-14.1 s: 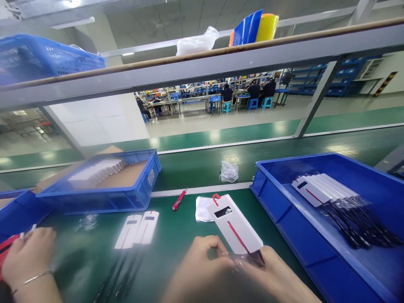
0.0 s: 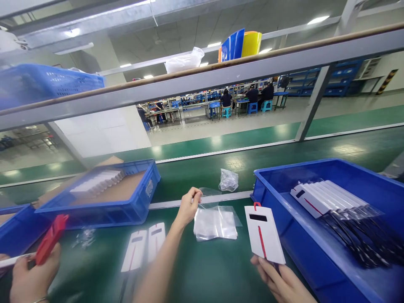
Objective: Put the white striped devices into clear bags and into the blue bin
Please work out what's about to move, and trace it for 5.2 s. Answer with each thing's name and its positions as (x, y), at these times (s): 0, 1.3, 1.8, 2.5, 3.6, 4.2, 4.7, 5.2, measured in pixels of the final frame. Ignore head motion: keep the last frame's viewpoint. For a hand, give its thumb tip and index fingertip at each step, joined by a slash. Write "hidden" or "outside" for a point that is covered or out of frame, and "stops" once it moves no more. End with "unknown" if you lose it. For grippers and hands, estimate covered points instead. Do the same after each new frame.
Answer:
white device with red stripe: (264, 234) (233, 226) (234, 229) (231, 229) (238, 230) (245, 223) (232, 228) (236, 232)
clear plastic bag: (211, 205) (213, 268) (214, 271) (218, 278) (227, 278) (229, 265) (229, 269) (230, 281)
left hand: (200, 193)/(202, 197) (211, 247)/(208, 261) (211, 253)/(208, 266) (218, 263)/(216, 276) (219, 261)/(219, 271) (216, 269)/(219, 277) (215, 253)/(217, 258) (225, 280)/(222, 280)
right hand: (257, 254)/(254, 270) (221, 260)/(222, 266) (223, 265)/(228, 274) (220, 267)/(230, 274) (227, 262)/(231, 275) (233, 261)/(235, 262) (226, 266)/(234, 277) (231, 275)/(243, 286)

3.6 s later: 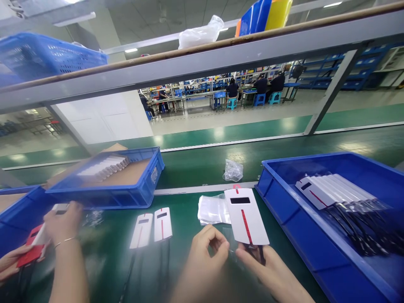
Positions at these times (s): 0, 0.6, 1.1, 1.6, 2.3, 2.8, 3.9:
white device with red stripe: (246, 216) (252, 210) (240, 214) (244, 217) (242, 229) (238, 222) (237, 218)
clear plastic bag: (234, 258) (235, 247) (236, 250) (237, 260) (233, 268) (230, 264) (244, 269)
left hand: (227, 243)/(227, 251) (223, 249)/(226, 257) (223, 236)/(225, 239) (232, 259)/(229, 259) (234, 253)/(227, 259) (230, 249)/(225, 260) (244, 282)/(230, 272)
right hand: (235, 244)/(237, 255) (239, 243)/(240, 244) (233, 247)/(240, 257) (239, 255)/(249, 265) (243, 278)/(244, 273) (238, 259)/(237, 263) (234, 265)/(237, 261)

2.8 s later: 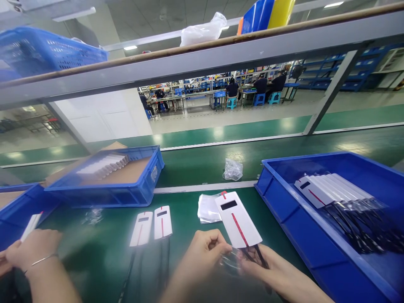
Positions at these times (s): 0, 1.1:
clear plastic bag: (230, 262) (244, 267)
left hand: (230, 246)/(225, 257) (243, 279)/(230, 269)

